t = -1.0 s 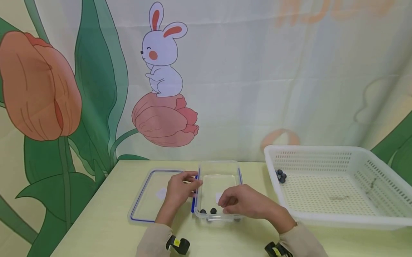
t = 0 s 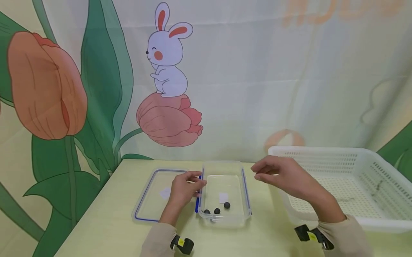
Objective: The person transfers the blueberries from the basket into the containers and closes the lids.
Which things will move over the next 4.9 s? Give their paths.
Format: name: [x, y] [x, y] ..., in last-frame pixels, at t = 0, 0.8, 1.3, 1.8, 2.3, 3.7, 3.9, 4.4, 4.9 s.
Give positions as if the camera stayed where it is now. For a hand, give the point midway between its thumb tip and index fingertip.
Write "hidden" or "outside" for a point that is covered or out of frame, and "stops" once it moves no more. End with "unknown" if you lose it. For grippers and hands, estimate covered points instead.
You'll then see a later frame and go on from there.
blueberry: [288, 177] [288, 177] [288, 177] [288, 177] [287, 177] [284, 158] [281, 156] [265, 167] [252, 176]
right hand: [251, 171] [270, 153] [277, 157] [282, 167] [281, 175] [278, 156] [275, 154] [262, 164] [249, 173]

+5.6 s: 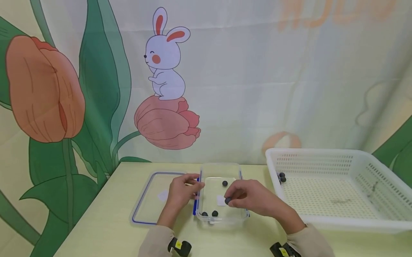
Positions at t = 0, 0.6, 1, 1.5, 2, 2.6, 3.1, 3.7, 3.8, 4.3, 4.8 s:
blueberry: [228, 201] [222, 215] [218, 225] stops
right hand: [226, 196] [222, 205] [225, 198] [242, 177] [261, 155] [272, 152] [277, 156] [277, 169] [277, 172] [278, 177] [280, 176]

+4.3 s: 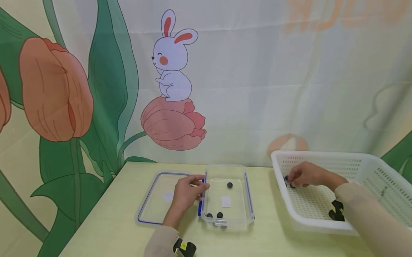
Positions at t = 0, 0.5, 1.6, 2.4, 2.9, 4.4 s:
blueberry: [292, 185] [294, 181] [278, 159] [251, 185] [236, 205] [243, 217]
right hand: [283, 179] [285, 178] [274, 157] [248, 181] [234, 200] [244, 187]

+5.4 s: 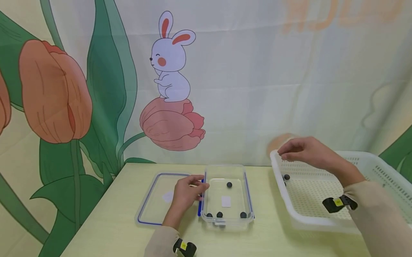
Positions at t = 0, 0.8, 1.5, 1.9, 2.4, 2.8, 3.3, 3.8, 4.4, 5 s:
blueberry: [286, 177] [286, 177] [287, 177] [289, 181] [287, 170] [285, 158] [273, 154] [255, 171] [240, 193] [235, 210]
right hand: [274, 154] [281, 166] [282, 173] [282, 177] [279, 166] [279, 155] [268, 153] [251, 169] [237, 188] [233, 204]

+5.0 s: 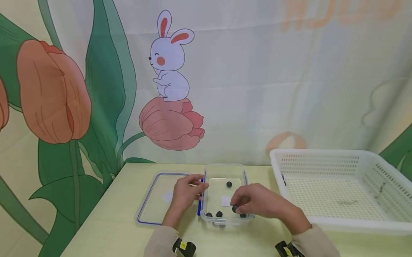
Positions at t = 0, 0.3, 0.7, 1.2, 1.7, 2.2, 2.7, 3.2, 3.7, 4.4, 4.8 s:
blueberry: [235, 209] [237, 224] stops
blueberry: hidden hidden hidden hidden [285, 182] [285, 182] [285, 182] [287, 186] [286, 180] [282, 157] [271, 161]
right hand: [233, 203] [233, 205] [237, 197] [259, 163] [272, 153] [279, 161] [279, 175] [280, 181] [280, 174] [276, 155] [267, 158]

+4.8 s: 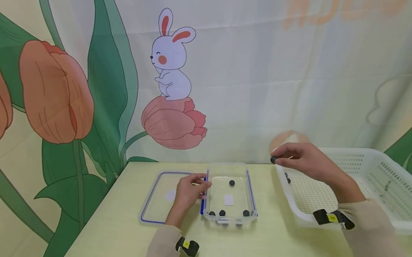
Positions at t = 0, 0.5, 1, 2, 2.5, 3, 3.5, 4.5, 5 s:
blueberry: [274, 160] [255, 177] [241, 192] [231, 213] [237, 211] stops
right hand: [269, 157] [252, 174] [239, 187] [229, 206] [230, 202] [249, 174] [272, 153] [283, 168] [282, 176]

